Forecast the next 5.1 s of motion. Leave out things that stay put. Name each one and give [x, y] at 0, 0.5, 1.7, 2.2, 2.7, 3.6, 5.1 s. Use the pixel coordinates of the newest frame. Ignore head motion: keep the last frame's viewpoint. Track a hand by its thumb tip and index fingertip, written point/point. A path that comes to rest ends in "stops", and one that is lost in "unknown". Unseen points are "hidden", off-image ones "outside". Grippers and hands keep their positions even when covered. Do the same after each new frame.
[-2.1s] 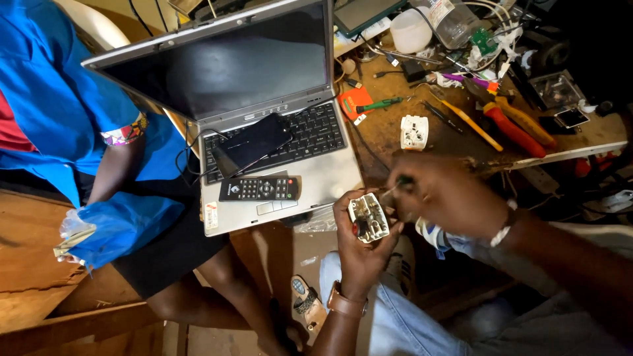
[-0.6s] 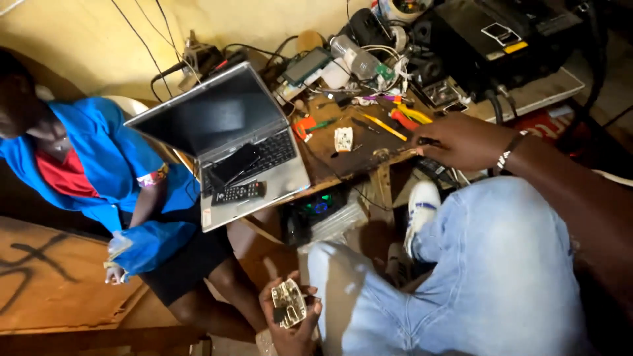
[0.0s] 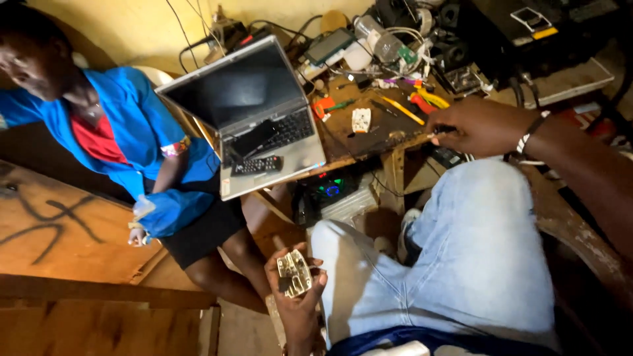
white plug adapter half with metal contacts: [293, 274] [310, 208] [323, 190] [310, 198] [314, 209] [338, 178] [343, 178]
thin brass contact strip: [431, 134] [399, 115] hidden hidden hidden hidden [390, 130]
left hand: [323, 275]/[287, 255] [341, 212]/[308, 192] [353, 197]/[319, 181] [341, 198]/[308, 181] [342, 209]/[310, 189] [367, 185]/[337, 164] [368, 188]/[349, 157]
right hand: [435, 143]/[430, 137] [413, 128]/[396, 112] unknown

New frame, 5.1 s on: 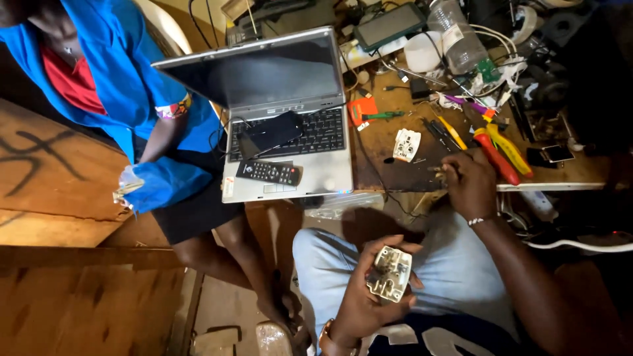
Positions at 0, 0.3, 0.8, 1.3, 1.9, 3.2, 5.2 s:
white plug adapter half with metal contacts: [389, 274] [388, 269] [385, 213] [381, 167] [377, 133] [367, 133] [367, 133]
white plug adapter cover with holes: [407, 145] [407, 145] [407, 145] [407, 145] [407, 145] [407, 145] [400, 172]
left hand: [418, 301]/[400, 242] [415, 296]/[398, 240] [392, 210]/[390, 186] [418, 161]/[421, 132] [386, 134]/[374, 115] [341, 290]/[340, 266] unknown
right hand: [449, 166]/[446, 162] [426, 197]/[422, 188] [426, 200]/[404, 198] [416, 159]/[409, 157] [448, 177]/[440, 162] [467, 187]/[455, 152] [397, 194]/[412, 150]

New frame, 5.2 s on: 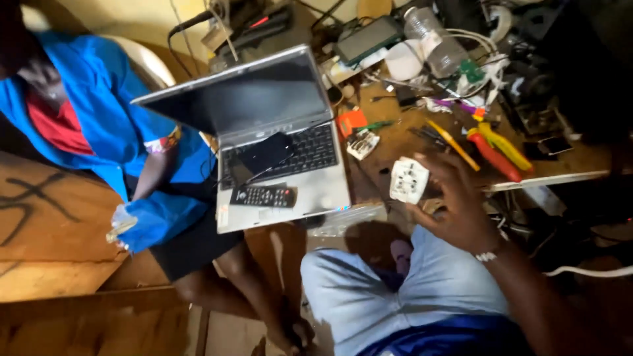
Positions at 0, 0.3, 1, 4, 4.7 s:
white plug adapter cover with holes: [408, 180] [418, 232] [448, 323] [464, 291] [431, 309]
right hand: [407, 204]/[417, 157] [426, 261]/[427, 219] outside/[494, 337] [482, 345]/[496, 278] [451, 345]/[444, 279]

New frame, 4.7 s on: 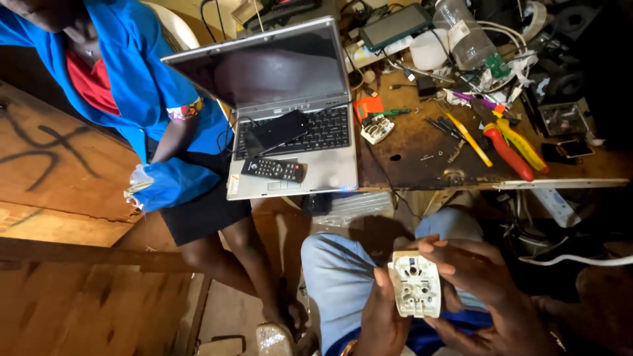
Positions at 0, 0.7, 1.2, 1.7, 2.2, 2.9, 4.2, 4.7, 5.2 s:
white plug adapter cover with holes: [415, 285] [411, 285] [404, 289] [407, 287] [410, 286] [394, 158] [408, 145] [414, 137] [421, 139]
left hand: [389, 287]/[408, 264] [377, 273]/[418, 251] [376, 275]/[409, 247] [378, 268]/[418, 248] [375, 274]/[404, 258] [375, 152]/[400, 151] [372, 140]/[393, 132] [371, 139]/[398, 120] [384, 135]/[400, 118]
right hand: [427, 313]/[427, 248] [428, 319]/[432, 261] [419, 320]/[418, 267] [421, 314]/[419, 262] [426, 309]/[422, 258] [462, 166]/[458, 147] [462, 155]/[458, 144] [445, 158]/[439, 154] [440, 159]/[447, 160]

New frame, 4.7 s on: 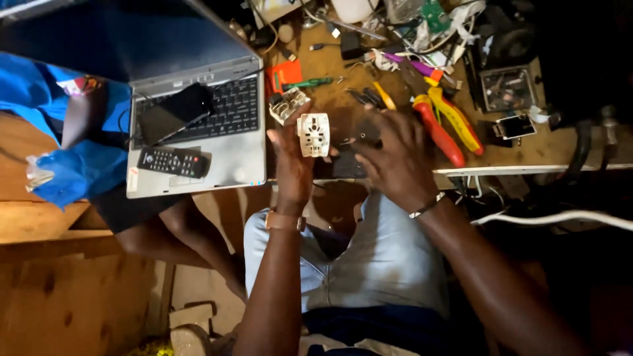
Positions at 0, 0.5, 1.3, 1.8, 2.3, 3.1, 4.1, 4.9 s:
white plug adapter half with metal contacts: [289, 105] [289, 105] [289, 105] [297, 109] [301, 121] [297, 127] stops
white plug adapter cover with holes: [314, 134] [324, 137] stops
left hand: [266, 136]/[308, 105] [282, 129]/[312, 101] [326, 143]/[303, 124] [302, 127]/[273, 97] [345, 146]/[319, 116] [371, 135]/[353, 120] [372, 137]/[372, 123] [372, 136]/[370, 122]
right hand: [359, 155]/[356, 147] [355, 155]/[365, 154] [416, 123]/[411, 109] [406, 123]/[402, 114] [408, 124]/[401, 115] [399, 130]/[395, 125] [387, 138]/[383, 137] [384, 140]/[383, 136]

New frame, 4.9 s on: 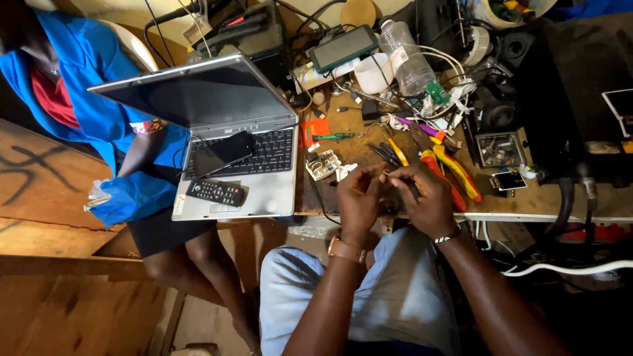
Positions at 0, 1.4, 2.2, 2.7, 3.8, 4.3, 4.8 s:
red and yellow pliers: [448, 170] [448, 170] [448, 170] [448, 170] [436, 163] [443, 167] [412, 227]
small metal piece: [385, 175] [385, 177] [386, 176] [393, 182] [377, 185] [357, 188] [379, 199]
left hand: [384, 176]/[383, 164] [385, 171]/[384, 168] [387, 175]/[385, 169] [396, 180]/[396, 172] [381, 185]/[374, 182] [355, 191]/[353, 183] [371, 199]/[369, 189]
right hand: [394, 178]/[393, 175] [387, 185]/[391, 175] [390, 181]/[390, 170] [396, 177]/[396, 168] [432, 168]/[435, 150] [434, 180]/[454, 156] [408, 250]/[403, 226]

